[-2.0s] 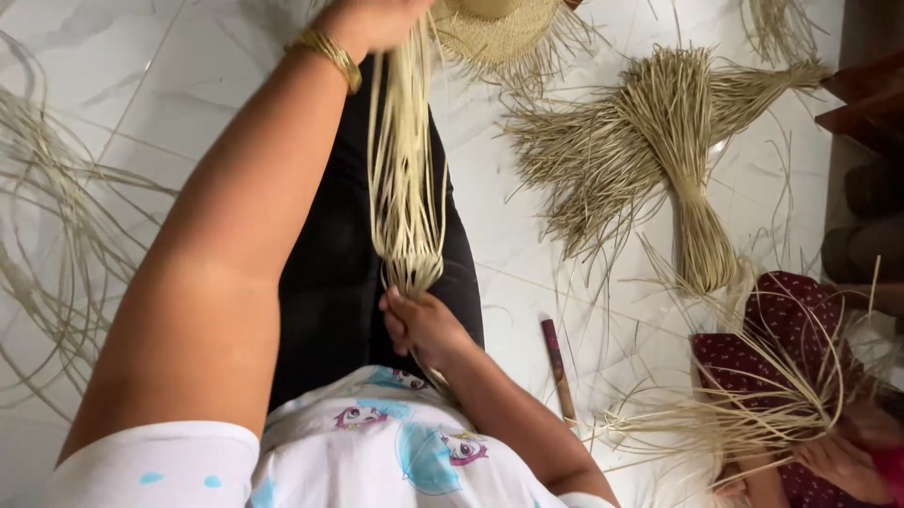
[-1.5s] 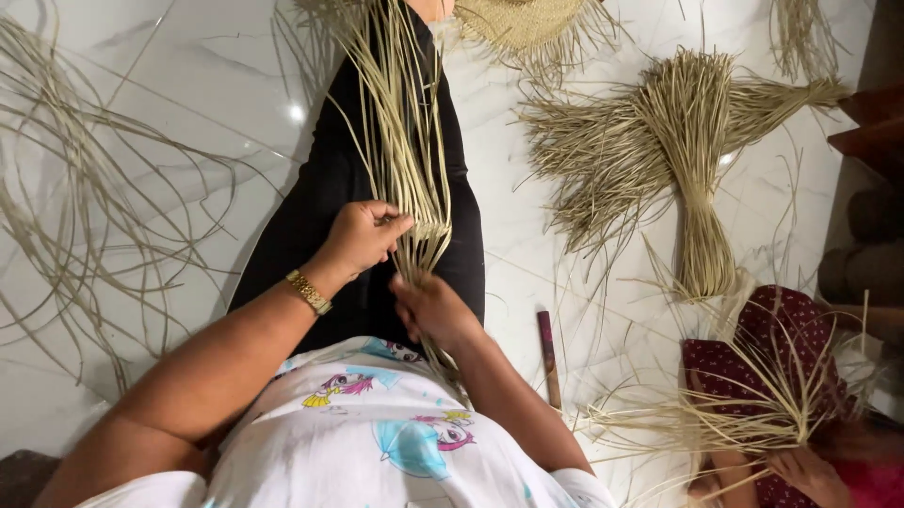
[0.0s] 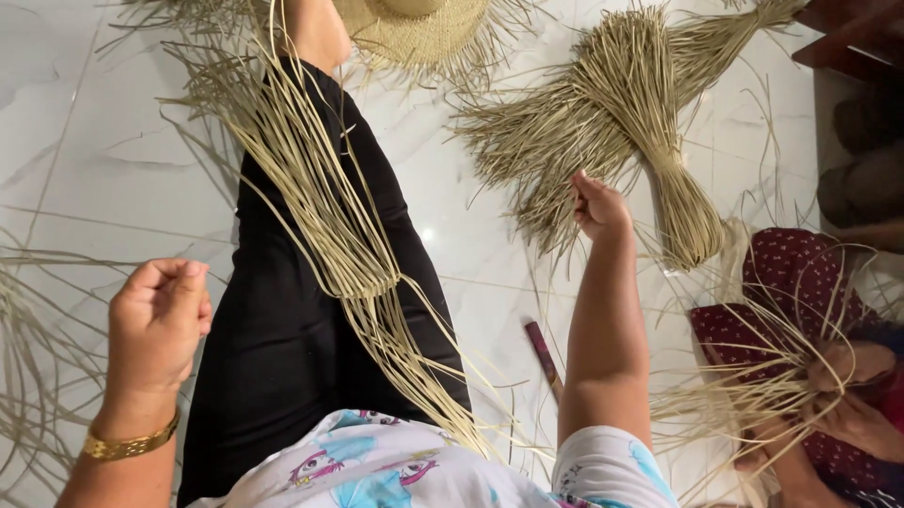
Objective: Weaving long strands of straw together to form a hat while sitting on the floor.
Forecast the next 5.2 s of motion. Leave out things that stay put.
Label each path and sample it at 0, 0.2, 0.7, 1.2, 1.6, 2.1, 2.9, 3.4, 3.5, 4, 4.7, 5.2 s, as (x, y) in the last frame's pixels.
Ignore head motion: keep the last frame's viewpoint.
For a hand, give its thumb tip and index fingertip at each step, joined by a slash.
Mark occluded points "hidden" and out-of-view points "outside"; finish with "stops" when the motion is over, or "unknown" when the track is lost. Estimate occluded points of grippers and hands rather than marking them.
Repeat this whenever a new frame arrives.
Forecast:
single long straw strand: hidden hidden (353, 236) (254, 184) (343, 207) (207, 102) (356, 185) (344, 182) (333, 176) (334, 205) (266, 192) (274, 199)
left hand: (197, 266)/(196, 276) (279, 268)/(290, 267) (339, 235)/(346, 296) outside/(2, 116) (274, 218)/(274, 257) (187, 182)/(205, 166) (86, 240)/(93, 235) (318, 200)/(330, 163) (319, 191)/(332, 169) (287, 161)/(308, 156) (23, 105)/(24, 103) outside
right hand: (577, 176)/(572, 184) (582, 164)/(590, 165) (364, 240)/(359, 232) (412, 191)/(397, 205) (436, 184)/(422, 193) (489, 168)/(477, 170) (667, 142)/(666, 138) (366, 169)/(364, 182) (343, 186)/(346, 196) (366, 236)/(357, 241) (497, 260)/(493, 259) (545, 270)/(542, 274)

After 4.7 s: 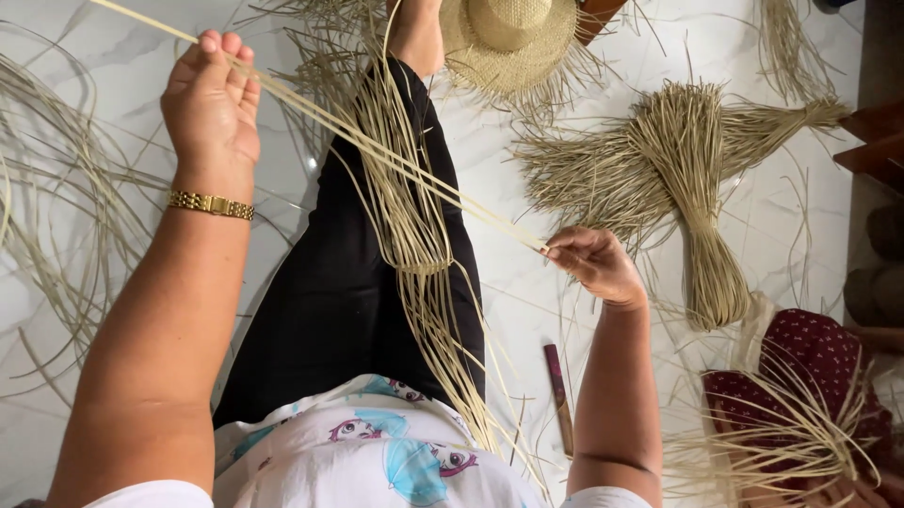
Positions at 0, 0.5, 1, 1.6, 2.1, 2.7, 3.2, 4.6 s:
single long straw strand: (379, 150) (385, 156) (405, 212) (423, 263) (423, 258) (411, 244) (401, 253) hidden
left hand: (221, 39)/(222, 38) (186, 35)/(194, 38) (401, 153)/(411, 161) (406, 269)/(396, 259) (420, 257)/(413, 256) (408, 253)/(406, 249) (402, 256)/(400, 259) (409, 255)/(410, 255)
right hand: (551, 255)/(548, 253) (593, 272)/(590, 274) (875, 244)/(893, 239) (423, 263)/(427, 258) (428, 253)/(433, 251) (416, 233)/(410, 239) (406, 263)/(409, 270) (422, 243)/(419, 243)

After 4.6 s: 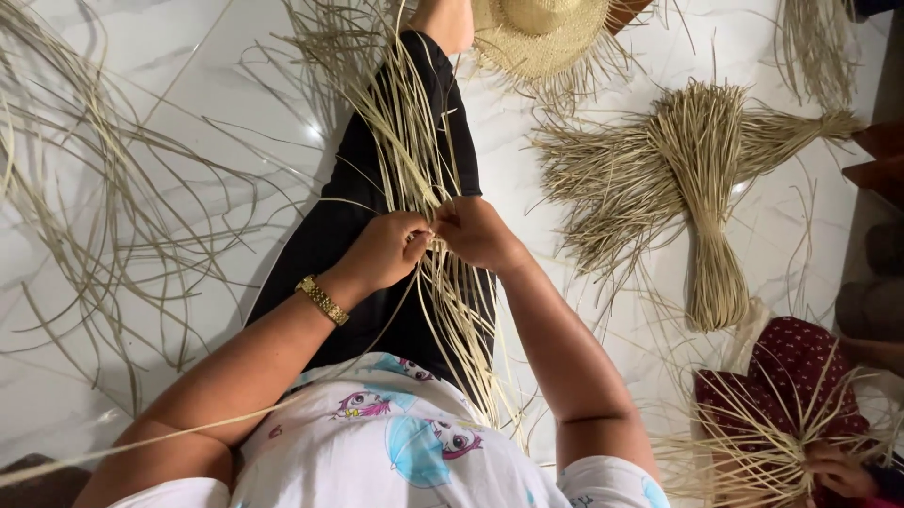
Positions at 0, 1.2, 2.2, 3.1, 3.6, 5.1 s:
left hand: (428, 238)/(428, 238) (438, 247)/(435, 241) (438, 249)/(433, 251) (444, 256)/(431, 255) stops
right hand: (441, 227)/(437, 227) (443, 232)/(444, 235) (444, 263)/(441, 278) (445, 275)/(451, 270) (437, 267)/(441, 275) (454, 243)/(466, 242)

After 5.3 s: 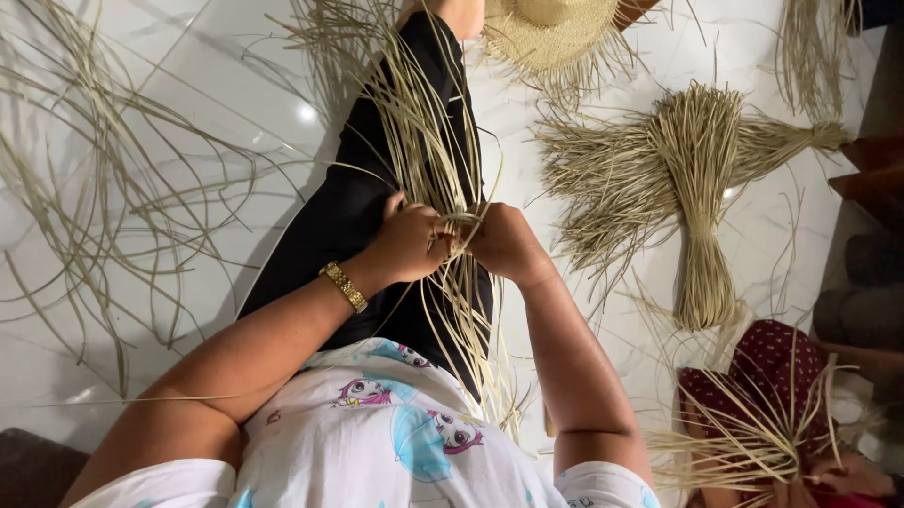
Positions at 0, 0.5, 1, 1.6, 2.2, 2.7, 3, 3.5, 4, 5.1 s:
partly woven straw bundle: (453, 231) (452, 253) (453, 249) (457, 240) (453, 253) (460, 255) (455, 249) (457, 255) (461, 257) (464, 265)
left hand: (451, 242)/(443, 237) (451, 250)/(448, 252) (455, 248)/(450, 245) (458, 249)/(449, 236) (457, 253)/(454, 254) (459, 253)/(455, 251) (457, 260)/(452, 255) (458, 265)/(462, 254) (462, 264)/(461, 257) (463, 269)/(466, 260)
right hand: (465, 233)/(463, 233) (450, 278)/(457, 276) (461, 260)/(456, 273) (464, 242)/(472, 246) (457, 274)/(467, 263) (463, 260)/(457, 275) (468, 246)/(468, 249) (468, 278)/(477, 276) (471, 268)/(465, 278) (473, 291)/(482, 298)

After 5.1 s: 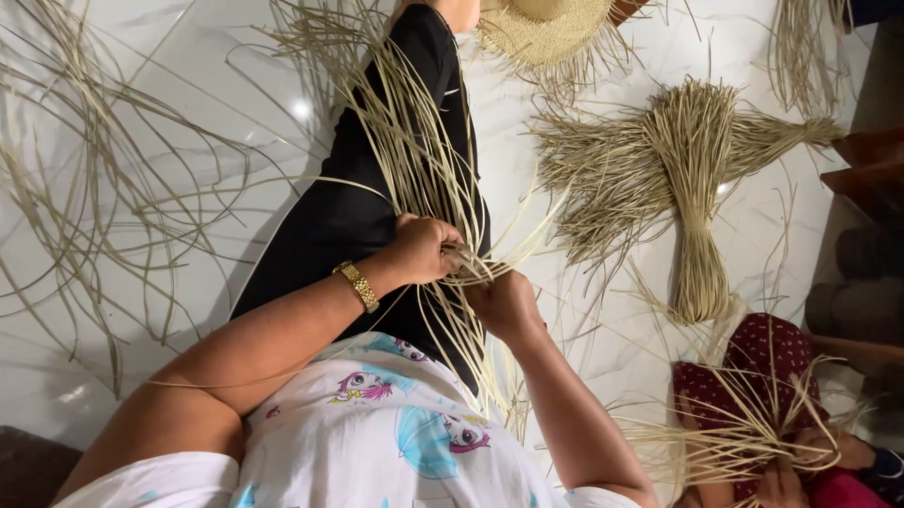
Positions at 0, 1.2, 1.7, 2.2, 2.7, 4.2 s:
partly woven straw bundle: (460, 260) (457, 261) (458, 244) (453, 236) (450, 236) (446, 230)
left hand: (459, 264)/(463, 255) (453, 270)/(460, 260) (463, 259)/(455, 251) (461, 252)/(453, 245) (451, 252)/(452, 246) (453, 240)/(463, 231)
right hand: (470, 286)/(479, 293) (471, 293)/(476, 287) (474, 248)/(473, 264) (468, 246)/(479, 257) (457, 250)/(476, 255) (480, 251)/(491, 254)

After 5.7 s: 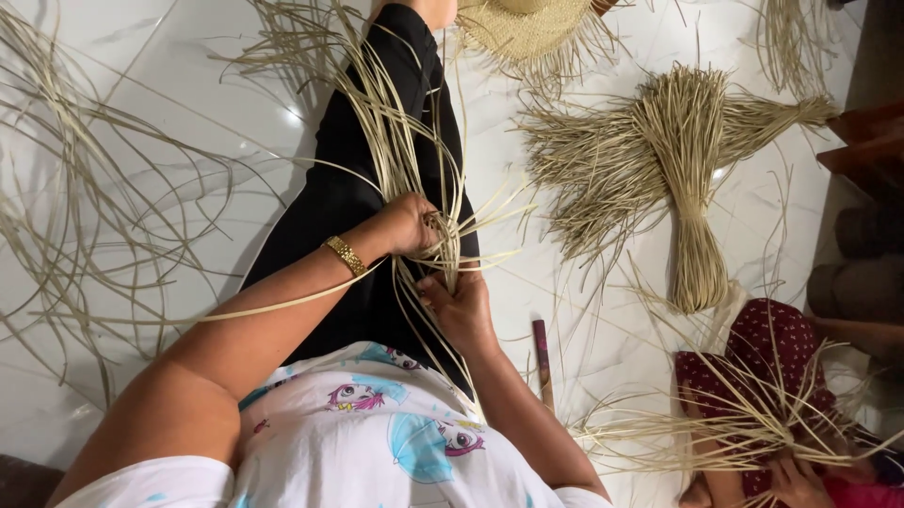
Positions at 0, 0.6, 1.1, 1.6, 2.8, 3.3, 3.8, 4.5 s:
left hand: (436, 238)/(440, 230) (429, 225)/(438, 212) (439, 217)/(428, 222) (422, 143)/(425, 147) (409, 228)/(404, 234) (369, 156)/(365, 167) (340, 151)/(339, 161) (432, 209)/(428, 244)
right hand: (423, 280)/(436, 261) (394, 255)/(447, 226) (420, 279)/(423, 265) (471, 401)/(478, 406) (565, 214)/(571, 222) (588, 201)/(585, 202) (590, 198)/(586, 198) (450, 214)/(444, 208)

